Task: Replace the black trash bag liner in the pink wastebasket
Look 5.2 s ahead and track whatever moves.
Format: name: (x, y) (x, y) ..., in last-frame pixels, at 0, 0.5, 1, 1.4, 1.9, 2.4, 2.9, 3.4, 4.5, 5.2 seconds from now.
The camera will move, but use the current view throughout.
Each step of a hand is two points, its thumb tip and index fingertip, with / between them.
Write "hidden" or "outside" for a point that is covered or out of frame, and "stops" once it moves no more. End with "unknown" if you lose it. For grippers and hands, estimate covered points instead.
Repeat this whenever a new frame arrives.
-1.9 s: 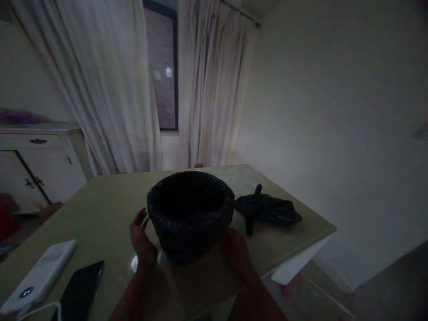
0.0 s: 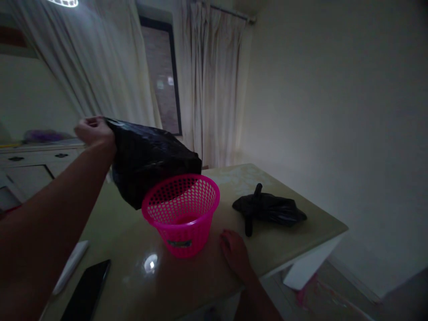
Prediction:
black trash bag: (152, 176) (123, 170) (98, 205) (94, 218) stops
black trash bag with handles: (269, 209) (269, 209) (269, 209) (260, 198) (215, 143) (190, 206) (196, 211) (196, 211) (201, 203) (188, 195)
right hand: (223, 239)/(220, 236) (223, 238)/(220, 236) (249, 215)/(248, 207) (273, 190)/(271, 189) (245, 136)/(244, 136) (222, 193)/(211, 185) (215, 200)/(210, 194) (217, 193)/(213, 193) (221, 189)/(218, 183) (228, 191)/(236, 191)

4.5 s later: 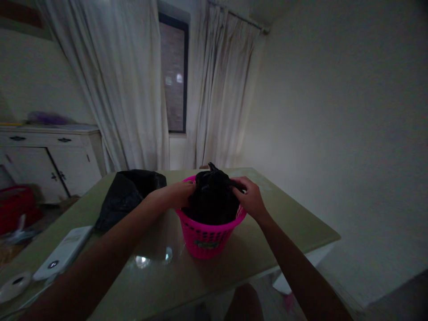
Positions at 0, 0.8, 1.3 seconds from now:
black trash bag with handles: (213, 198) (204, 189) (198, 230)
left hand: (188, 202)/(196, 197) (175, 172)/(175, 173) (137, 211)/(141, 204)
right hand: (231, 187)/(228, 182) (237, 190)/(244, 191) (257, 238)/(254, 239)

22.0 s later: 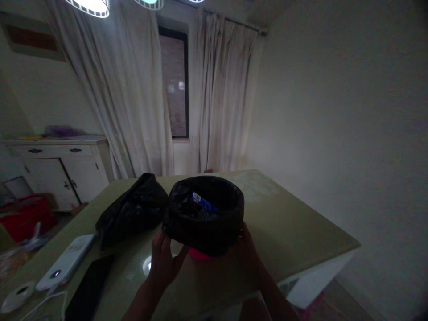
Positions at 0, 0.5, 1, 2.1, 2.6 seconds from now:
black trash bag with handles: (204, 217) (211, 212) (197, 210) (201, 195) (200, 211)
left hand: (183, 240)/(171, 229) (195, 226)/(192, 235) (192, 225)/(189, 236) (161, 181)/(132, 164) (169, 194)/(180, 182)
right hand: (233, 232)/(233, 219) (253, 208)/(251, 200) (211, 186)/(201, 183) (256, 173)/(265, 170) (224, 196)/(226, 168)

